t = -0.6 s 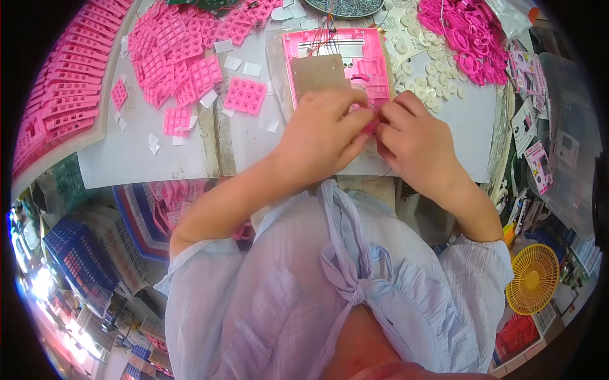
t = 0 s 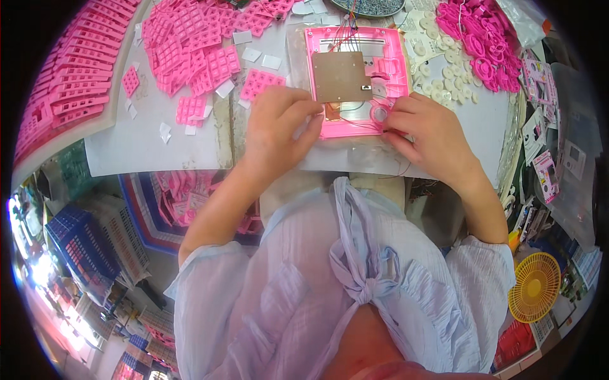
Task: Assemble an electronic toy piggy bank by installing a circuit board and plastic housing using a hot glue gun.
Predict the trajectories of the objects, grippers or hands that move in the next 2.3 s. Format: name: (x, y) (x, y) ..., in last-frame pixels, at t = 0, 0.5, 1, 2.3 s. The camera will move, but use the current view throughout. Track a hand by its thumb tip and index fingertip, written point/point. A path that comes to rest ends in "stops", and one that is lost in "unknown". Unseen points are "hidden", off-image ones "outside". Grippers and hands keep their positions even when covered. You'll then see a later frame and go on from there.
left hand: (314, 116)/(316, 107) (319, 107)/(325, 87) (317, 109)/(324, 87) (338, 40)/(332, 32)
right hand: (390, 134)/(391, 126) (400, 127)/(400, 119) (395, 140)/(392, 133) (351, 37)/(367, 37)

